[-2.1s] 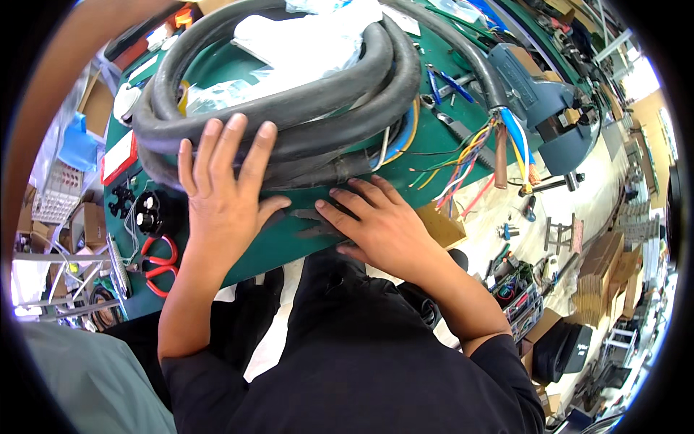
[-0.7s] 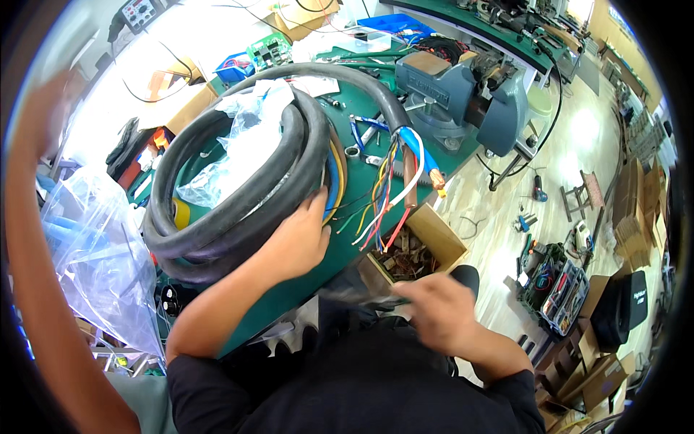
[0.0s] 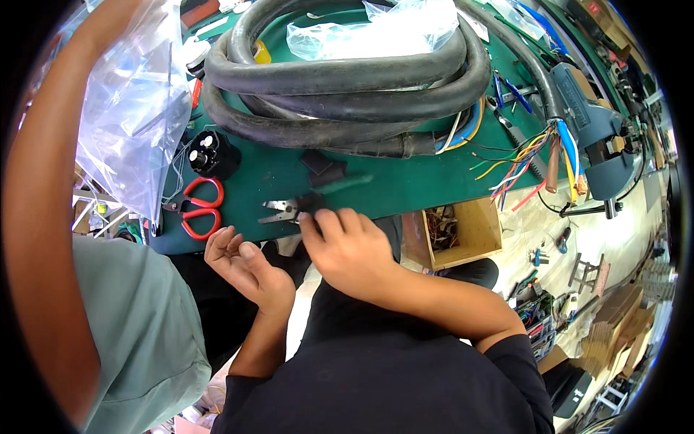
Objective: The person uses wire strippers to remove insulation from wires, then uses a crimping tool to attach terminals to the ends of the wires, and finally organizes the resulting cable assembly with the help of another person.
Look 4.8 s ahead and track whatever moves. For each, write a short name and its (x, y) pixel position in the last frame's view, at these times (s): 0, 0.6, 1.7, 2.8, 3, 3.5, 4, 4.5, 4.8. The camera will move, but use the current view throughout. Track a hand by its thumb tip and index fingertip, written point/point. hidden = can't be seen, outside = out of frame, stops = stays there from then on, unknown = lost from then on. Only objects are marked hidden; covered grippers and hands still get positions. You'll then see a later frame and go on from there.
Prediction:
coiled thick black cable with exposed colored wires: (342, 92) (342, 92) (351, 88) (351, 144) (342, 147) (359, 153) (349, 120) (349, 103) (342, 118)
black wire strippers with green handles: (306, 208) (283, 187) stops
left hand: (239, 245)/(229, 228) (321, 179)/(283, 148) (397, 144)/(410, 137) (392, 149)/(406, 154) (396, 151)/(411, 155) (397, 161)/(410, 155) (432, 128)/(430, 109) (423, 68)/(424, 55) (427, 83)/(433, 75)
right hand: (323, 244)/(312, 216) (416, 139)/(457, 103) (443, 94)/(434, 107) (452, 133)/(425, 124) (463, 116)/(430, 106) (483, 91)/(445, 84) (493, 40)/(448, 43) (446, 97)/(476, 90) (457, 102)/(471, 110)

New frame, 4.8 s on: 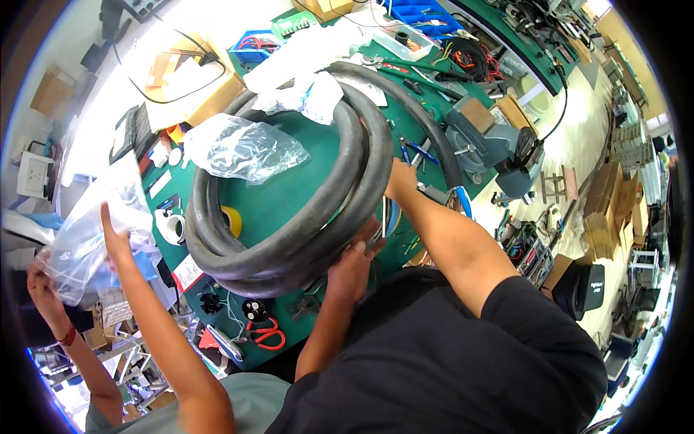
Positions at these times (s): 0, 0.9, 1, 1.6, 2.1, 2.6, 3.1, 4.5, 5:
coiled thick black cable with exposed colored wires: (309, 228) (302, 225) (306, 222) (260, 159) (244, 151) (241, 153) (234, 132) (282, 148) (285, 146)
left hand: (361, 245)/(360, 217) (353, 237)/(361, 213) (348, 241)/(357, 214) (222, 244)/(273, 185) (197, 259)/(245, 196) (185, 258)/(239, 182) (171, 235)/(230, 172) (204, 235)/(271, 181) (232, 240)/(291, 186)
right hand: (379, 173)/(392, 168) (375, 153)/(367, 167) (372, 167)/(371, 170) (356, 179)/(358, 180) (358, 157)/(362, 171) (331, 111)/(334, 110) (343, 103)/(345, 105) (507, 265)/(495, 271) (471, 299)/(462, 301)

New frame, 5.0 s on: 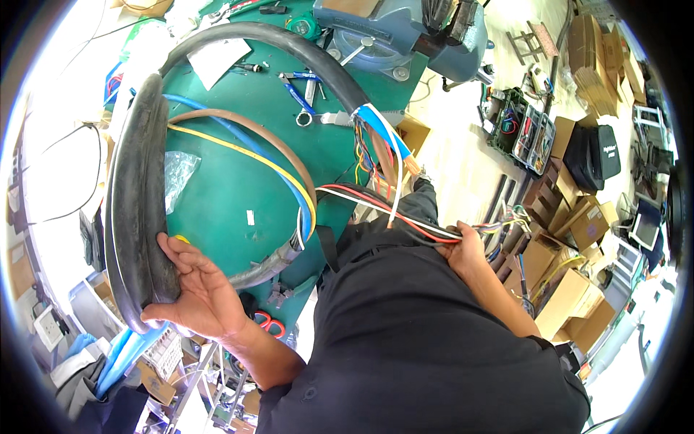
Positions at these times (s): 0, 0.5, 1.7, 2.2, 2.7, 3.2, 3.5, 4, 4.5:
coiled thick black cable with exposed colored wires: (139, 201) (151, 218) (121, 229) (77, 227) (111, 245) (216, 230) (248, 255) (255, 211) (254, 216)
left hand: (144, 319)/(163, 234) (159, 313)/(168, 237) (103, 333)/(105, 276) (79, 306)/(85, 245) (124, 294)/(136, 220) (243, 251)/(257, 200) (271, 227)/(303, 212) (292, 246)/(293, 236) (373, 252)/(364, 241)
right hand: (460, 221)/(448, 226) (423, 265)/(427, 253) (198, 133)/(208, 134) (209, 131)/(215, 134) (295, 193)/(295, 188) (426, 237)/(420, 233) (471, 256)/(461, 257) (478, 202)/(472, 208) (412, 165)/(409, 168)

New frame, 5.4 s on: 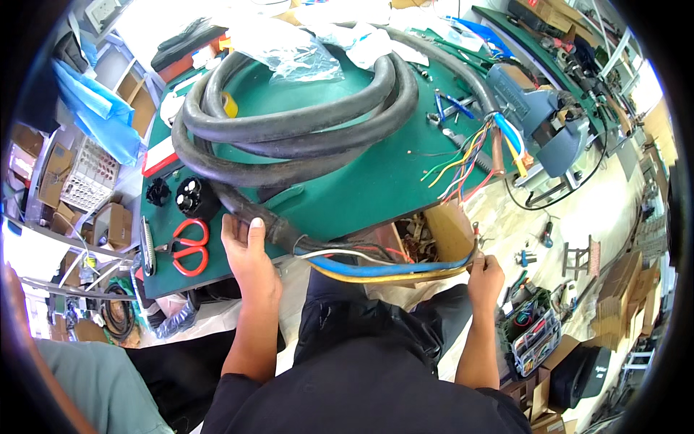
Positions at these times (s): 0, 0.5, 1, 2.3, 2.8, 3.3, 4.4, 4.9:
coiled thick black cable with exposed colored wires: (298, 130) (273, 132) (251, 138) (230, 149) (226, 147) (256, 142) (263, 144) (273, 140)
black wire strippers with green handles: (276, 197) (276, 197) (276, 197) (276, 197) (276, 197) (276, 197) (255, 216) (230, 216)
round black connector with silver pins: (196, 197) (196, 197) (196, 197) (199, 193) (177, 181) (167, 187) stops
left hand: (254, 222)/(231, 213) (266, 199)/(231, 198) (274, 183)/(233, 187) (221, 209)/(172, 181) (195, 190)/(162, 171) (191, 180)/(150, 150) (257, 232)/(247, 203) (213, 228)/(212, 207)
right hand: (474, 253)/(471, 262) (312, 134)/(328, 99) (287, 144)/(324, 117) (268, 152)/(286, 111) (264, 152)/(281, 114) (385, 130)/(391, 116) (320, 234)/(322, 204) (320, 239)/(322, 208)

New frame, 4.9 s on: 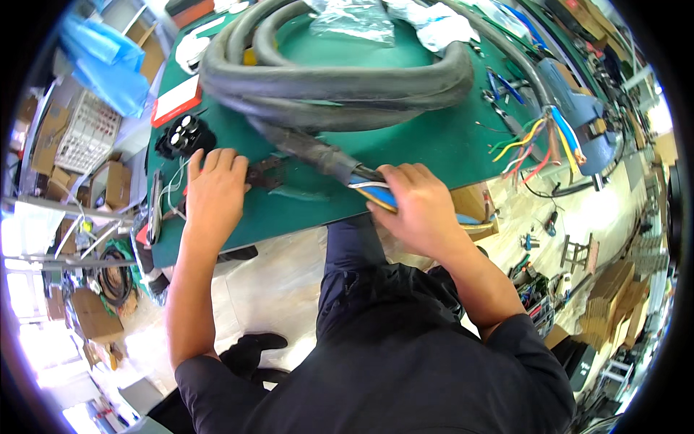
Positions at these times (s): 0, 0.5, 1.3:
coiled thick black cable with exposed colored wires: (336, 89) (362, 88) (343, 89)
black wire strippers with green handles: (268, 175) (304, 180) (304, 180)
left hand: (239, 188)/(241, 164) (261, 101)/(212, 74) (260, 68)/(217, 77)
right hand: (376, 206)/(383, 172) (466, 104)/(462, 101) (451, 62)/(442, 73)

